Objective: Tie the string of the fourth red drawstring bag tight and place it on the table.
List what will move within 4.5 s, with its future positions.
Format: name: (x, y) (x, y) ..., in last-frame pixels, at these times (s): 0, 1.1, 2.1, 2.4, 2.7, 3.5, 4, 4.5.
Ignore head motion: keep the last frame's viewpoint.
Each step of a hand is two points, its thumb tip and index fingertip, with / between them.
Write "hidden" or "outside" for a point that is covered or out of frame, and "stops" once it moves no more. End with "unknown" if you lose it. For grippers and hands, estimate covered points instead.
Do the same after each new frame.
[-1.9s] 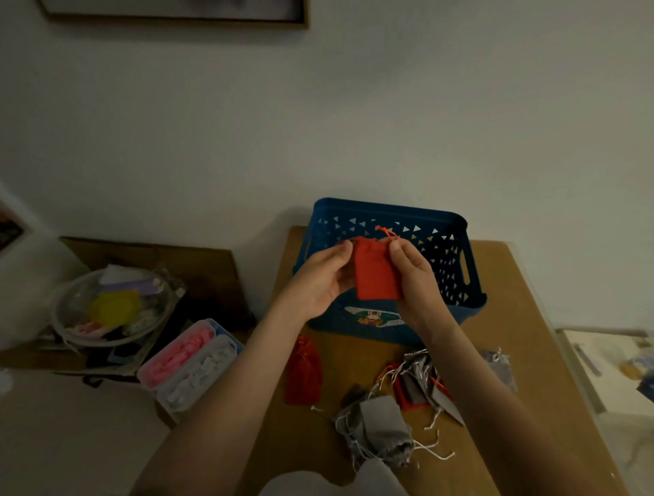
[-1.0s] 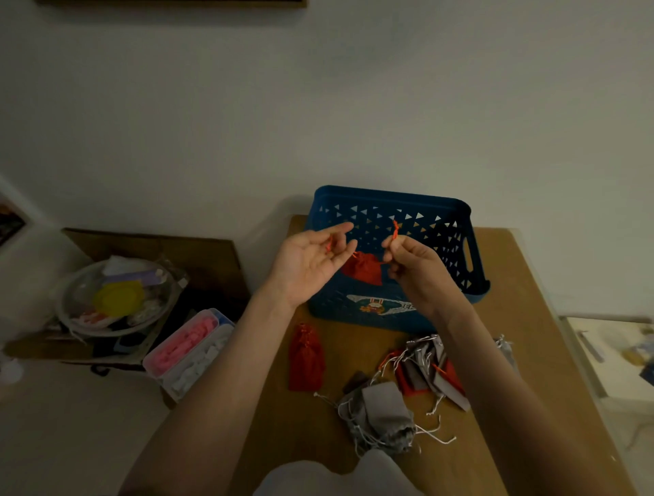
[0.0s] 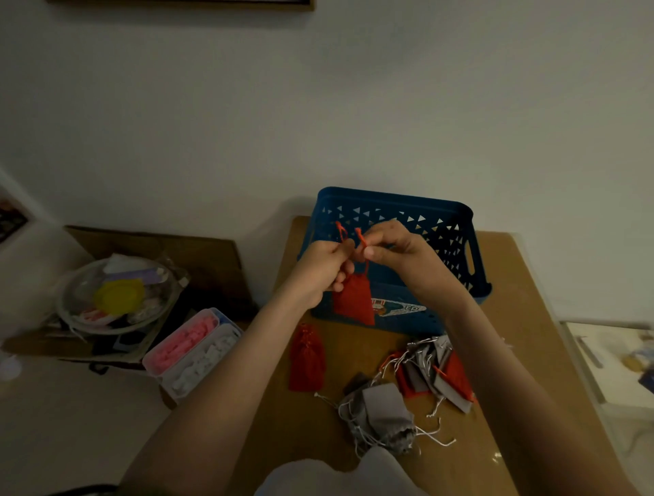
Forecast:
red drawstring bag: (354, 300) (370, 290) (385, 291) (387, 287) (371, 287) (387, 285) (364, 271) (357, 284)
left hand: (354, 245)/(359, 260) (363, 242)/(374, 247) (368, 251)/(369, 248) (366, 246)/(366, 251) (369, 249)/(369, 251) (377, 256)/(371, 259) (335, 236)/(339, 241) (372, 233)/(369, 237)
right hand: (361, 253)/(359, 252) (363, 264)/(364, 250) (369, 256)/(370, 262) (376, 248)/(362, 260) (375, 256)/(366, 261) (386, 251)/(386, 244) (396, 252)/(400, 258) (374, 248)/(360, 253)

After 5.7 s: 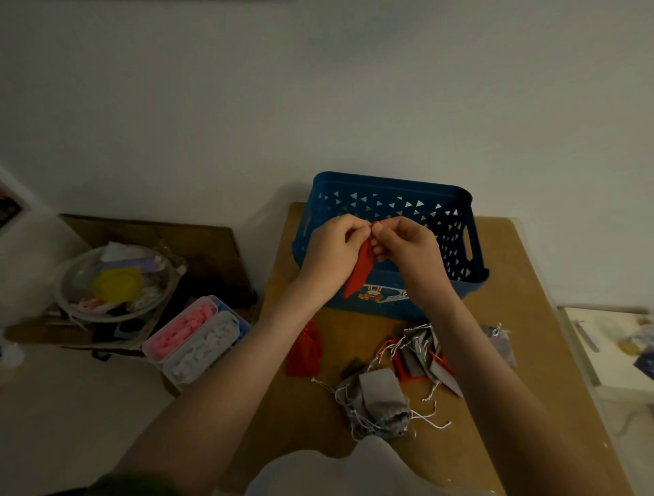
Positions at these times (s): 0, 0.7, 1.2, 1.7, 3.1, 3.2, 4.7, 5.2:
red drawstring bag: (360, 269) (375, 258) (374, 263) (383, 256) (366, 261) (365, 259) (363, 245) (368, 255)
left hand: (366, 224)/(367, 225) (380, 231)/(371, 237) (364, 219)/(365, 228) (358, 215)/(371, 216) (380, 230)/(383, 235) (377, 227)/(378, 235) (367, 214)/(378, 215) (369, 209)/(373, 213)
right hand: (376, 228)/(371, 235) (378, 217)/(377, 227) (395, 224)/(381, 224) (399, 224)/(397, 241) (381, 230)/(384, 231) (379, 228)/(383, 229) (369, 220)/(364, 220) (373, 218)/(372, 228)

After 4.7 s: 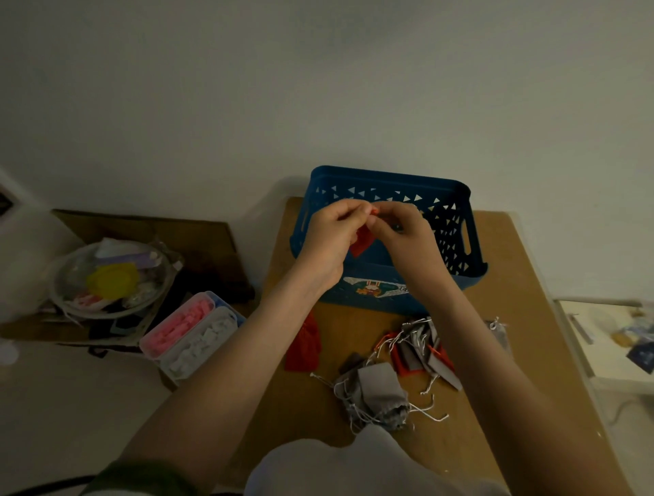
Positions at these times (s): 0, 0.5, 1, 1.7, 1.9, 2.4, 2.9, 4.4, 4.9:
red drawstring bag: (362, 239) (367, 249) (370, 256) (359, 278) (360, 283) (362, 283) (374, 267) (353, 281) (356, 270)
left hand: (365, 208)/(377, 209) (367, 203)/(371, 207) (366, 214)/(380, 214) (357, 233)/(358, 236) (357, 244)/(356, 246) (353, 230)/(354, 231) (362, 224)/(357, 231) (329, 244)/(329, 249) (339, 227)/(327, 227)
right hand: (368, 214)/(363, 214) (372, 212)/(371, 222) (369, 220)/(361, 229) (356, 239)/(353, 247) (356, 244)/(353, 253) (364, 239)/(363, 243) (368, 227)/(360, 227) (349, 252)/(342, 259) (346, 239)/(339, 243)

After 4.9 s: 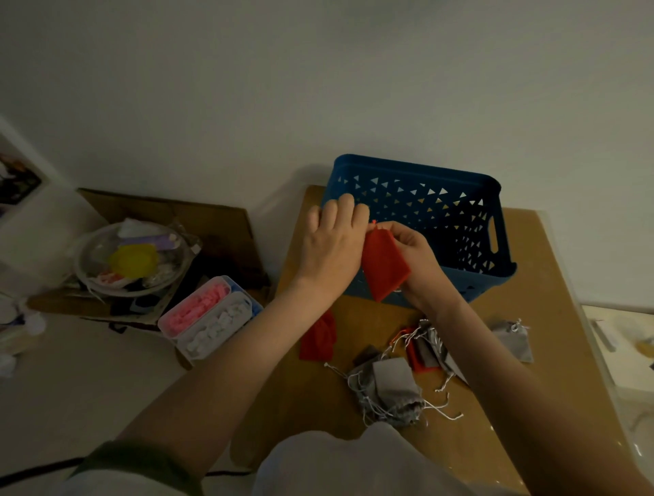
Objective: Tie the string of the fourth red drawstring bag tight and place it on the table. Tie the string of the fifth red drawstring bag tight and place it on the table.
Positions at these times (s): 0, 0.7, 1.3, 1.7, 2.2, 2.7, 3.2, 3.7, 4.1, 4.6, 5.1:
red drawstring bag: (383, 264) (374, 265) (317, 311) (310, 301) (315, 316) stops
red drawstring bag: (415, 354) (415, 354) (415, 354) (415, 354) (415, 354) (412, 355) (396, 319) (389, 312) (385, 313) (382, 306) (386, 284)
dark gray drawstring bag: (426, 352) (426, 352) (426, 352) (426, 352) (423, 352) (420, 352) (415, 326) (408, 342) stops
left hand: (365, 219)/(353, 219) (364, 239)/(358, 247) (335, 332)/(324, 319) (323, 324)/(296, 302) (349, 311)/(348, 289) (385, 331)/(387, 322) (380, 284)/(392, 301) (374, 277)/(386, 289) (349, 272)/(346, 294) (380, 249)/(376, 274) (387, 255)/(381, 271)
right hand: (372, 231)/(365, 235) (378, 239)/(372, 244) (331, 317)/(325, 305) (326, 324)/(328, 308) (402, 331)/(404, 306) (409, 324)/(403, 323) (412, 286)/(411, 292) (405, 285)/(394, 286) (419, 288)/(410, 290) (378, 274)/(379, 280) (378, 263)/(381, 262)

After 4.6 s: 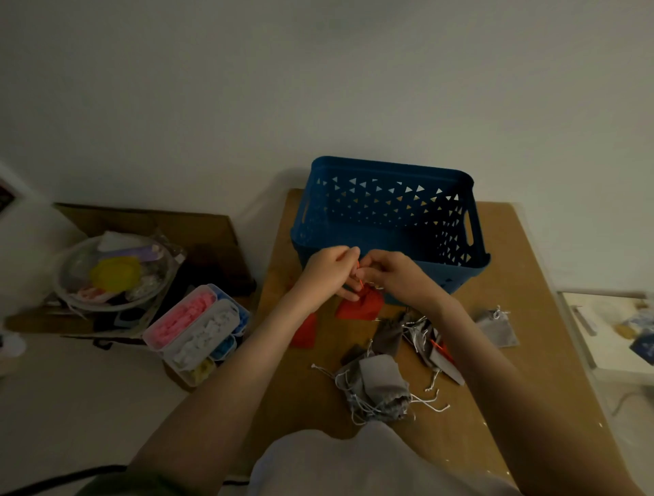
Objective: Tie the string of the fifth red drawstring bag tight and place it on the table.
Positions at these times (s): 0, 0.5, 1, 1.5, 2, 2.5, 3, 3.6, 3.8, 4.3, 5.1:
red drawstring bag: (360, 303) (361, 281) (359, 282) (361, 288) (373, 277) (361, 270) (351, 272) (361, 284) (363, 287) (353, 281) (358, 291)
left hand: (357, 247)/(354, 272) (362, 252)/(356, 269) (354, 236)/(355, 246) (347, 233)/(347, 247) (357, 234)/(366, 247) (348, 237)/(351, 247) (338, 226)/(348, 232) (351, 241)/(356, 245) (350, 241)/(359, 247) (357, 242)/(366, 253) (355, 241)/(361, 258)
right hand: (356, 272)/(358, 278) (355, 261)/(358, 260) (362, 244)/(361, 253) (354, 242)/(351, 239) (360, 231)/(362, 233) (357, 238)/(357, 245) (359, 265)/(364, 277) (370, 238)/(374, 255) (362, 243)/(357, 255) (362, 255)/(363, 248) (369, 245)/(368, 249)

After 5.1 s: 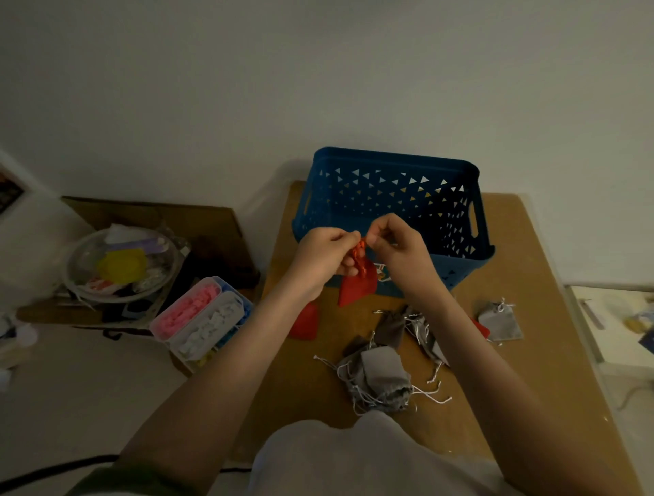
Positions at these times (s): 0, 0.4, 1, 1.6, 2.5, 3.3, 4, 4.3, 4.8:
red drawstring bag: (358, 281) (360, 279) (364, 276) (374, 266) (367, 268) (361, 264) stops
left hand: (356, 231)/(362, 249) (353, 231)/(357, 246) (358, 224)/(371, 232) (336, 207)/(351, 227) (353, 210)/(354, 206) (372, 226)/(371, 230) (364, 222)/(373, 228) (353, 212)/(363, 218) (349, 207)/(359, 214)
right hand: (370, 236)/(369, 240) (365, 247)/(365, 249) (349, 244)/(351, 229) (379, 231)/(374, 233) (357, 230)/(356, 243) (374, 218)/(365, 219) (369, 217)/(377, 226) (363, 229)/(358, 242) (369, 229)/(363, 242)

